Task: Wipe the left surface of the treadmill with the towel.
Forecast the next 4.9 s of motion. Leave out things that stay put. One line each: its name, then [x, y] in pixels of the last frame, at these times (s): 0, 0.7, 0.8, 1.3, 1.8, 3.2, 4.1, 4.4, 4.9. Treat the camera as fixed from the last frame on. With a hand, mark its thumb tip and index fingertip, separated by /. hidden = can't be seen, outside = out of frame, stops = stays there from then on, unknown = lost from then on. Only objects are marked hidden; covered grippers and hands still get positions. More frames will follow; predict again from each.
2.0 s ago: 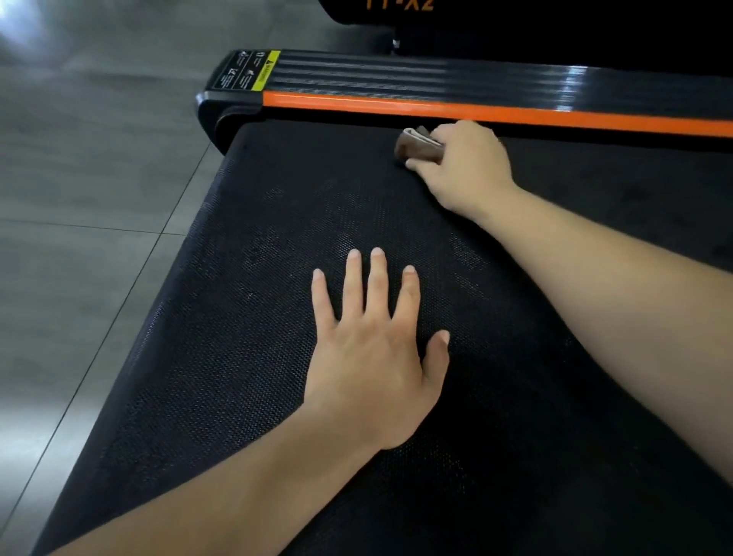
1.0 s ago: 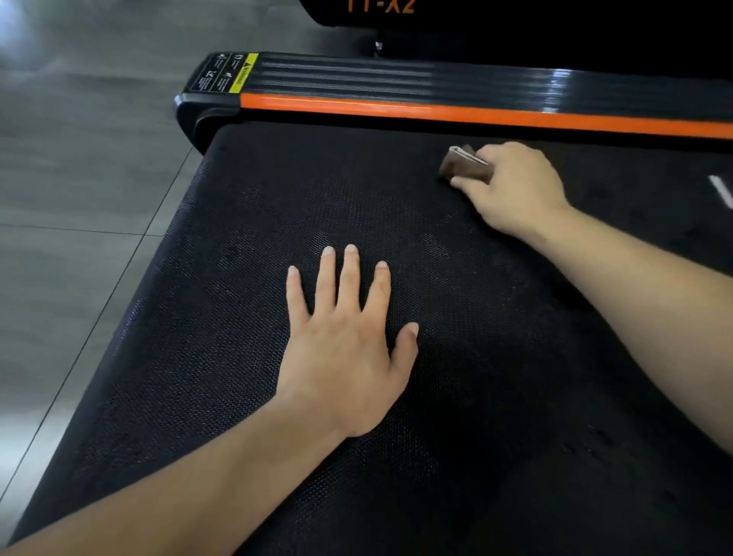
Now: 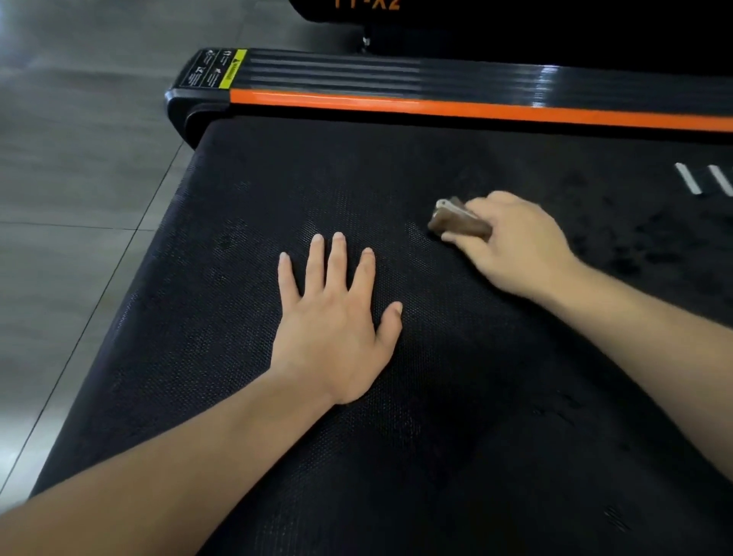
folded brown towel: [458, 220] [476, 275] [511, 237] [510, 317] [483, 428] [544, 333] [553, 213] [551, 192] [514, 198]
left hand: [396, 300]/[366, 245] [397, 302]/[365, 247] [397, 302]/[364, 248] [392, 300]/[361, 248] [389, 300]/[360, 251] [466, 310]/[452, 261] [471, 311]/[452, 260] [474, 314]/[455, 259] [478, 314]/[458, 258]
right hand: [443, 238]/[466, 241] [461, 295]/[490, 297] [496, 248]/[522, 254] [494, 334]/[523, 336] [466, 457]/[498, 450] [530, 361]/[556, 355] [533, 224]/[561, 230] [531, 204]/[555, 206] [498, 210]/[527, 218]

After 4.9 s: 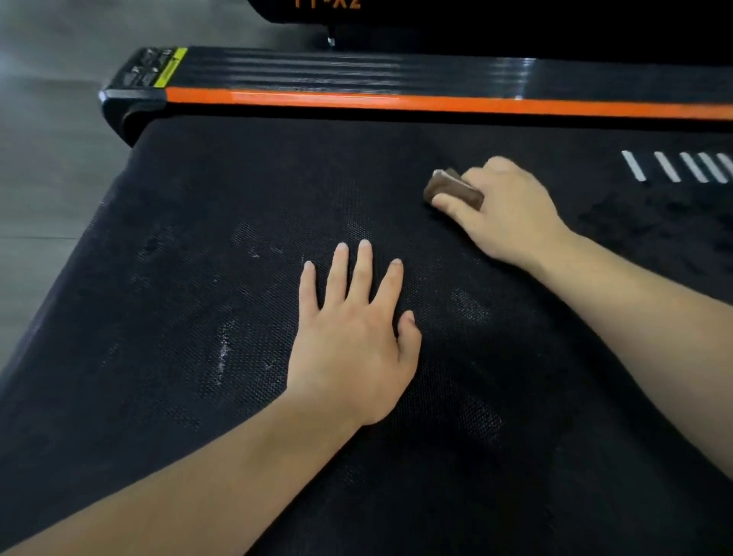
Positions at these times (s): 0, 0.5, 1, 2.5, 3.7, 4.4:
folded brown towel: [452, 189] [468, 138] [436, 135] [531, 183] [569, 403] [617, 397]
left hand: [408, 309]/[394, 253] [409, 310]/[395, 253] [408, 311]/[394, 256] [409, 309]/[394, 253] [404, 310]/[398, 261] [480, 365]/[456, 302]
right hand: [436, 202]/[468, 209] [451, 142]/[475, 155] [423, 145]/[446, 155] [512, 193]/[537, 204] [552, 424]/[604, 436] [601, 417]/[647, 421]

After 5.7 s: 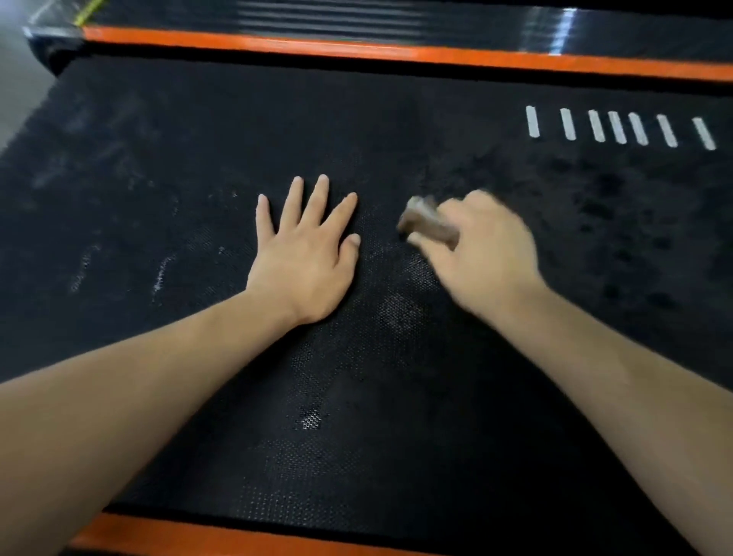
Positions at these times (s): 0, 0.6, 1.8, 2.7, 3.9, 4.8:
folded brown towel: [427, 221] [426, 185] [420, 106] [448, 76] [448, 148] [447, 231]
left hand: [351, 234]/[349, 193] [350, 233]/[346, 194] [368, 221]/[347, 190] [380, 225]/[358, 178] stops
right hand: [412, 234]/[442, 240] [413, 200]/[435, 192] [404, 123]/[429, 125] [433, 89]/[456, 94] [433, 161]/[459, 168] [432, 244]/[462, 244]

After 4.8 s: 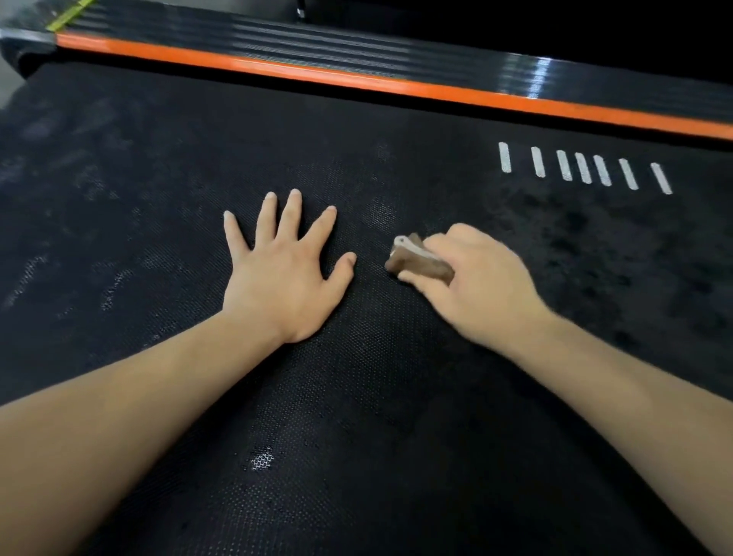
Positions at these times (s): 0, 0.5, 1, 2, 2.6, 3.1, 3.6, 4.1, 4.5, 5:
folded brown towel: [418, 260] [457, 284] [493, 301] [481, 359] [516, 219] [476, 245] [475, 222] [503, 158] [507, 137] [506, 113]
left hand: [350, 252]/[329, 205] [351, 253]/[328, 206] [347, 254]/[327, 210] [406, 270]/[393, 225] [410, 270]/[397, 222] [428, 261]/[404, 222] [436, 264]/[412, 218] stops
right hand: [403, 273]/[433, 274] [445, 296]/[478, 304] [474, 310]/[510, 326] [465, 375]/[504, 377] [497, 230]/[526, 237] [460, 261]/[494, 264] [460, 241]/[491, 240] [483, 171]/[506, 177] [488, 148]/[509, 159] [493, 117]/[514, 128]

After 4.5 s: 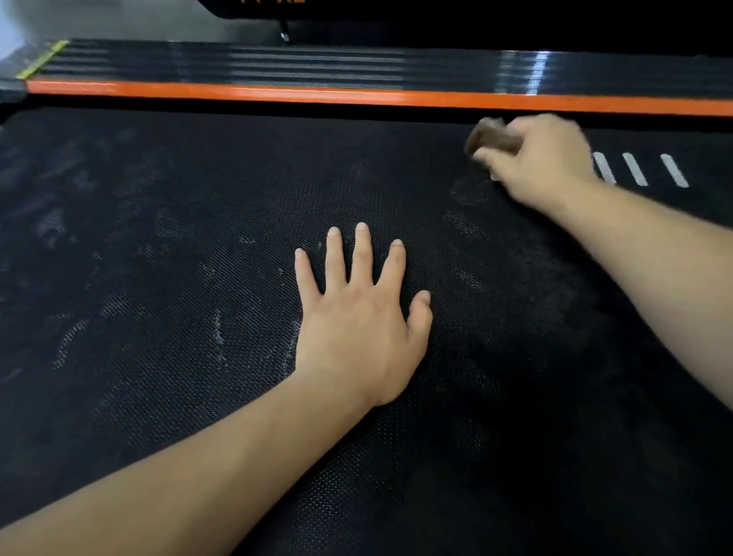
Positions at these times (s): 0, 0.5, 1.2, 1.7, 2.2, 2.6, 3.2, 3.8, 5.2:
folded brown towel: [493, 139] [491, 113] [541, 110] [513, 151] [523, 214] [529, 251] [561, 258] [545, 355] [595, 393]
left hand: [422, 289]/[395, 235] [425, 289]/[397, 234] [425, 288]/[396, 236] [424, 287]/[395, 235] [422, 289]/[393, 238] [421, 289]/[391, 240] [420, 290]/[390, 240] [417, 291]/[388, 241] [483, 312]/[468, 255]
right hand: [474, 153]/[498, 162] [476, 119]/[501, 129] [522, 120]/[546, 134] [493, 165]/[523, 179] [504, 237]/[542, 241] [509, 273]/[553, 280] [536, 271]/[577, 283] [528, 367]/[571, 380] [572, 404]/[626, 421]

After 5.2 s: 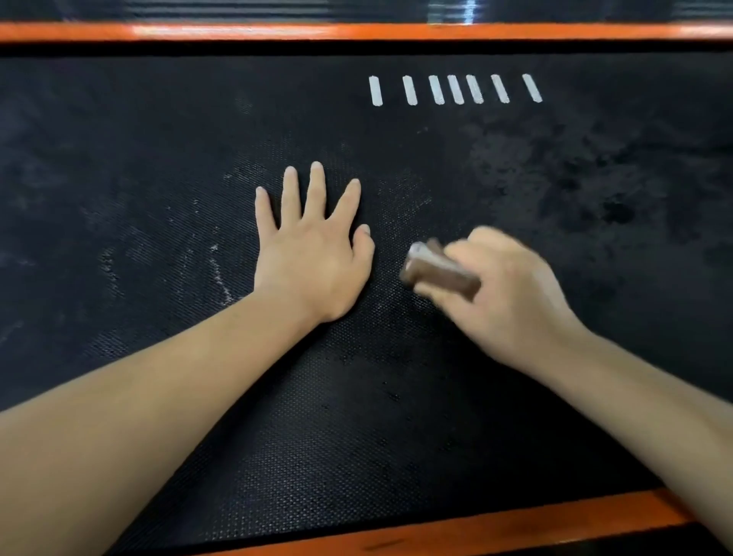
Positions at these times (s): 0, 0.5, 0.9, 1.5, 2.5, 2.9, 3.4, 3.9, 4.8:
folded brown towel: [439, 269] [450, 191] [463, 141] [407, 132] [465, 38] [469, 57] [462, 133] [507, 127] [510, 217]
right hand: [421, 280]/[462, 288] [430, 214]/[467, 213] [440, 157]/[473, 160] [393, 144]/[424, 147] [450, 49]/[477, 53] [456, 70]/[476, 80] [447, 151]/[478, 158] [486, 140]/[518, 154] [491, 227]/[527, 236]

